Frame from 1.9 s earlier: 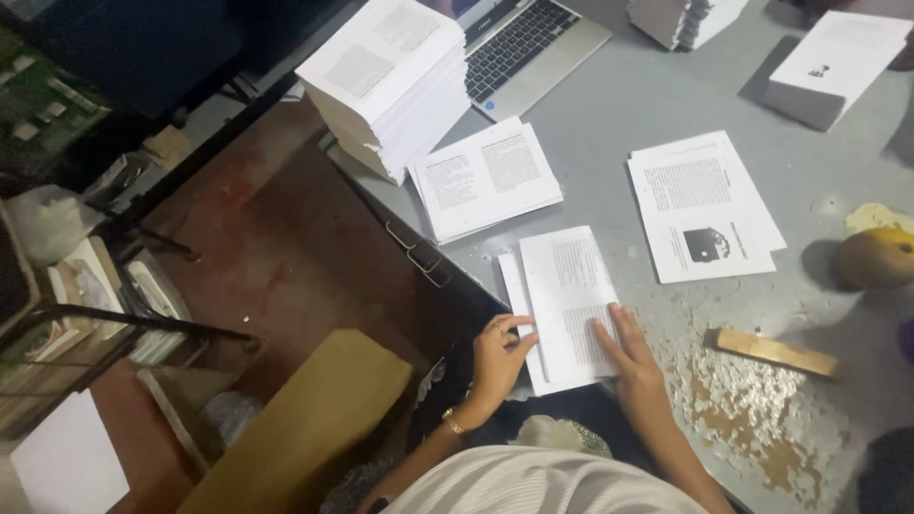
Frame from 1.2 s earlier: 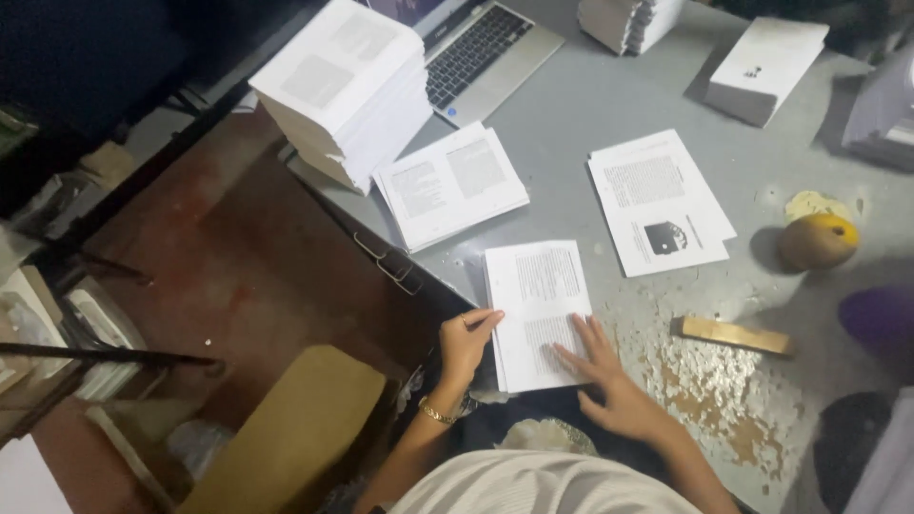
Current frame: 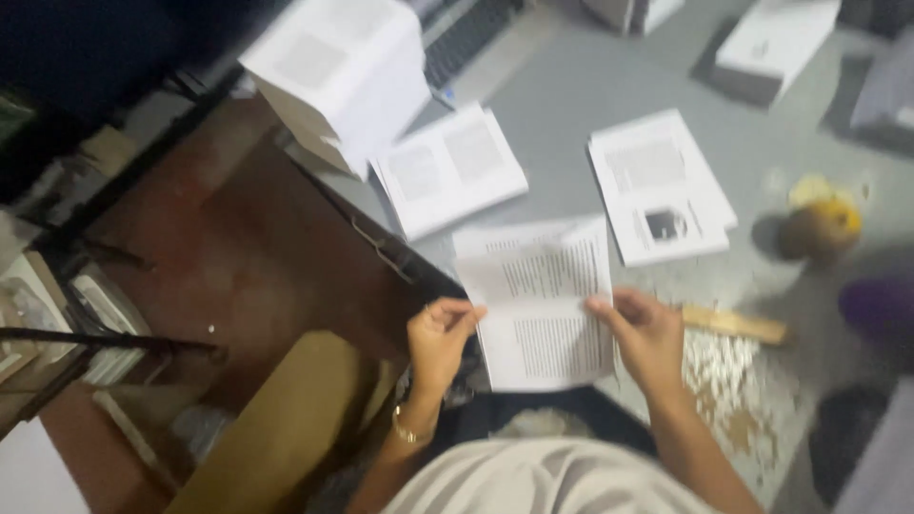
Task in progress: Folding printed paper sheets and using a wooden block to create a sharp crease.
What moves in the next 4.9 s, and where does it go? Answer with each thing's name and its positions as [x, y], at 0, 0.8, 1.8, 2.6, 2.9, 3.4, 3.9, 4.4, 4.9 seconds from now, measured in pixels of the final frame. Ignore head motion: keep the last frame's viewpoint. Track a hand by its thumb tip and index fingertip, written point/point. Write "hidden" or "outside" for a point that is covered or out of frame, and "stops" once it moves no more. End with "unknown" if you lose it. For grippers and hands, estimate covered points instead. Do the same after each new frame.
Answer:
folded sheet with printed text: [540, 304] [516, 306] [519, 320] [546, 264] [548, 263] [545, 264] [545, 260] [544, 265] [552, 282]
wooden block: [733, 324] [733, 324] [733, 324] [733, 324] [733, 324] [733, 324] [733, 324] [733, 324] [640, 300]
left hand: [485, 309]/[472, 307] [459, 302]/[447, 303] [468, 313]/[457, 313] [502, 261]/[489, 252] [503, 262]/[491, 253] [505, 262]/[487, 245] [553, 275]/[571, 265] [570, 301]/[580, 284] [573, 324]/[581, 281]
right hand: [581, 305]/[594, 295] [570, 314]/[582, 303] [583, 340]/[587, 329] [591, 267]/[596, 260] [594, 266]/[599, 259] [594, 265]/[598, 259] [593, 266]/[597, 260] [664, 330]/[672, 306] [614, 302]/[605, 287]

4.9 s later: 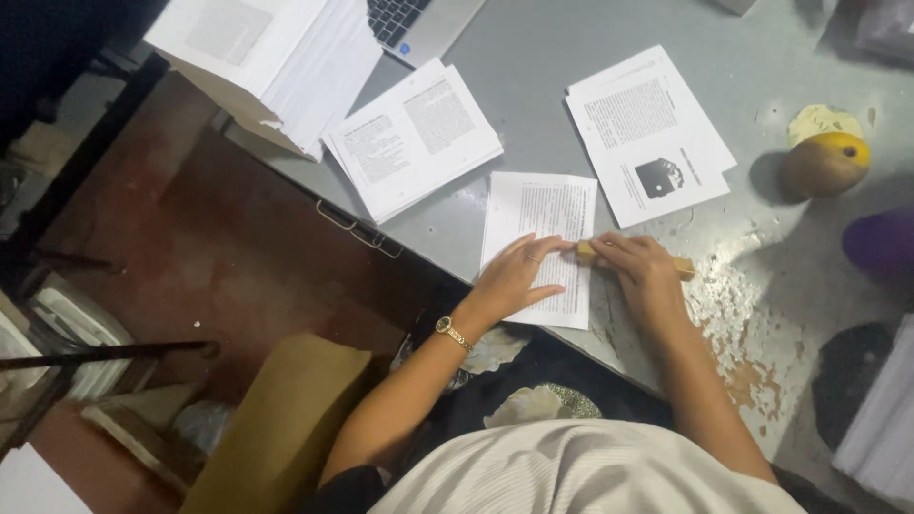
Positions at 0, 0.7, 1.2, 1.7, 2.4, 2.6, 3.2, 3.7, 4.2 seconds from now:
folded sheet with printed text: [538, 248] [594, 300] [592, 301] [588, 308] [590, 305] [593, 305] [591, 297] [585, 279] [577, 275]
wooden block: [634, 260] [690, 358] [693, 345] [780, 294] [793, 290] [781, 288] [750, 276] [703, 317] [737, 332]
left hand: [564, 292]/[570, 245] [601, 344]/[621, 294] [598, 351]/[614, 303] [595, 354]/[608, 314] [600, 352]/[610, 315] [597, 347]/[614, 314] [598, 350]/[613, 311] [612, 315]/[608, 274] [606, 321]/[613, 289]
right hand: [606, 263]/[595, 249] [659, 346]/[640, 324] [663, 328]/[645, 307] [717, 273]/[714, 246] [656, 258]/[672, 257] [724, 254]/[750, 249] [730, 268]/[720, 249] [669, 320]/[654, 297] [705, 349]/[683, 330]

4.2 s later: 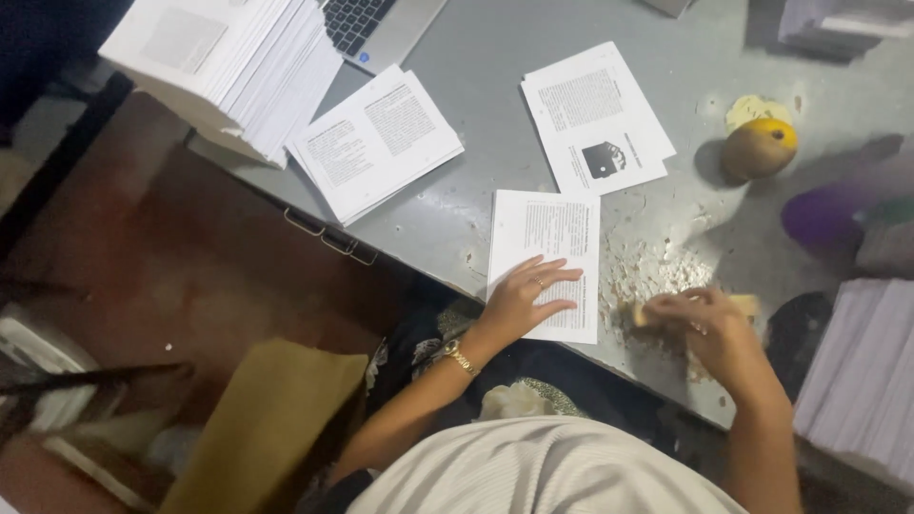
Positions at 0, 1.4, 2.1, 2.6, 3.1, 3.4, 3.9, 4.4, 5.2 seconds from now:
folded sheet with printed text: [544, 266] [581, 133] hidden hidden hidden hidden hidden hidden hidden
wooden block: [695, 310] [719, 301] stops
thin stack of folded illustrated sheets: [596, 121] [590, 128] [562, 182] [508, 304] [529, 250] [524, 220] [585, 112] [579, 116] [581, 119]
left hand: [574, 308]/[578, 276] [454, 260]/[472, 246] [425, 289]/[449, 294] [474, 312]/[470, 304] [491, 277]/[468, 253] [491, 261]/[463, 246] [416, 239]/[424, 227] [368, 134]/[326, 111] [370, 137]/[327, 116]
right hand: [669, 330]/[647, 313] [636, 185]/[650, 166] [582, 200]/[607, 152] [552, 286]/[580, 234] [569, 259]/[568, 232] [569, 251]/[571, 239] [611, 151]/[609, 128] [584, 155]/[598, 127] [540, 270]/[531, 249]

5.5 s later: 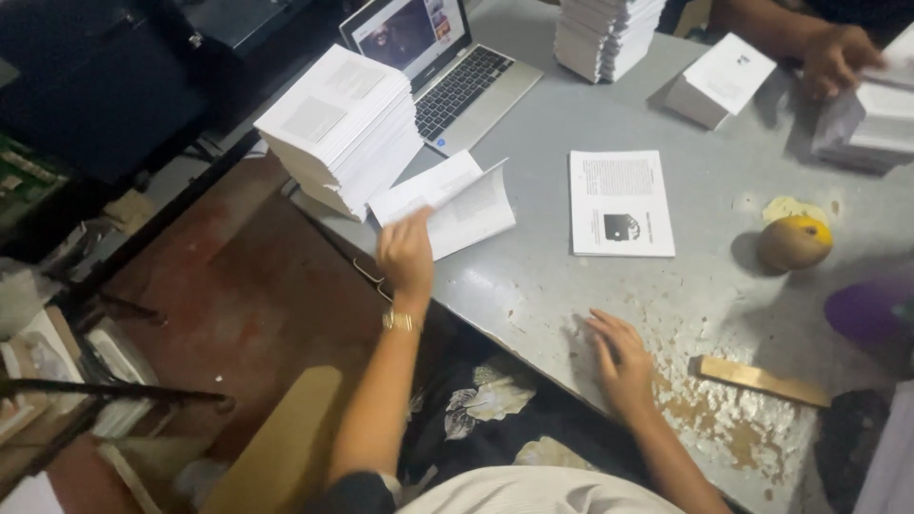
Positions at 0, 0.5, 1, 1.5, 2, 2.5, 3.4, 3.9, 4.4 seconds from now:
folded sheet with text and black illustration: [460, 211] [519, 319] [519, 322] [522, 314] [568, 318] [533, 329] [535, 335] stops
left hand: [426, 212]/[430, 213] [544, 356]/[538, 348] [481, 339]/[465, 318] [475, 316]/[494, 310] [585, 354]/[576, 316] [495, 340]/[485, 329] [505, 346]/[500, 347] [499, 352]/[496, 344] [493, 354]/[491, 346]
right hand: [595, 336]/[584, 322] [566, 357]/[568, 341] [549, 397]/[545, 373] [565, 395]/[561, 359] [601, 370]/[627, 352] [584, 368]/[584, 328] [590, 359]/[601, 321] [584, 354]/[595, 342] [596, 355]/[605, 352]

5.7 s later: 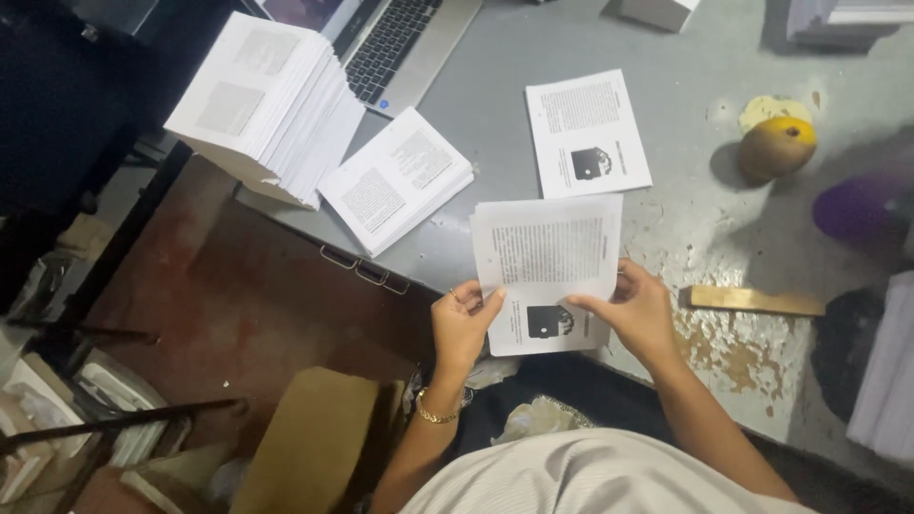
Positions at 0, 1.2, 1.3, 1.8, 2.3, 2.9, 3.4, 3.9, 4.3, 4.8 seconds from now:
folded sheet with text and black illustration: [547, 276] [541, 296] [540, 296] [543, 293] [561, 255] [563, 255] [593, 273] stops
left hand: [509, 294]/[497, 285] [496, 306]/[485, 296] [492, 308]/[485, 297] [492, 303]/[482, 302] [522, 257]/[504, 245] [522, 263]/[507, 235] [620, 316]/[634, 297] [640, 337]/[649, 302] [637, 335]/[645, 304] [617, 321]/[621, 292]
right hand: [569, 296]/[594, 266] [601, 320]/[618, 314] [606, 325]/[616, 317] [609, 314]/[616, 308] [611, 258]/[618, 255] [611, 260]/[619, 258] [643, 278]/[653, 278] [713, 301]/[721, 291] [657, 285]/[660, 282] [641, 284]/[649, 280]

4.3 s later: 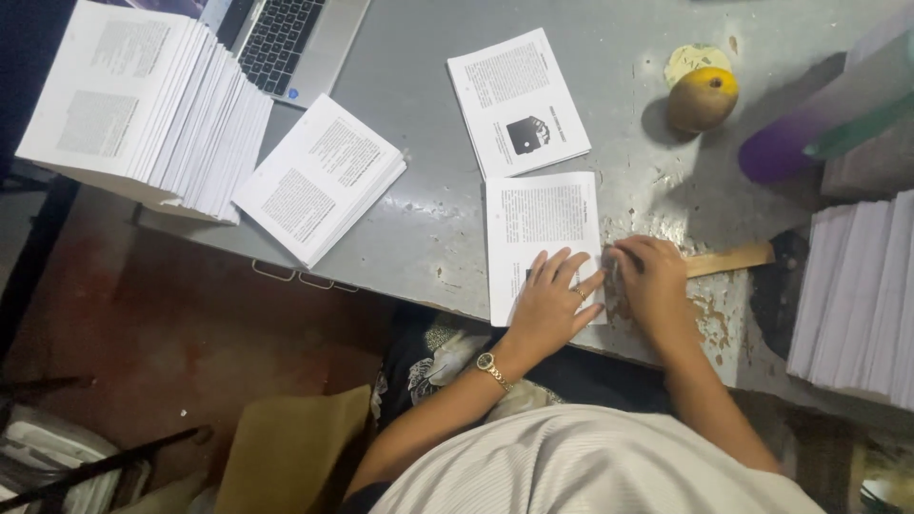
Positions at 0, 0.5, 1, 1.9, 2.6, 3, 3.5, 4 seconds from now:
folded sheet with text and black illustration: [546, 248] [545, 251] [547, 246] [547, 257] [539, 296] [535, 267] [546, 241] [549, 241]
left hand: [600, 308]/[604, 276] [580, 298]/[580, 269] [494, 260]/[460, 236] [479, 275]/[475, 262] [490, 279]/[477, 273] [470, 280]/[457, 275] [496, 247]/[480, 235] [499, 246]/[480, 230]
right hand: [613, 253]/[616, 250] [597, 253]/[605, 248] [604, 252]/[617, 243] [624, 269]/[631, 254] [618, 352]/[641, 321] [628, 291]/[637, 280] [598, 242]/[599, 238] [602, 241]/[606, 241]

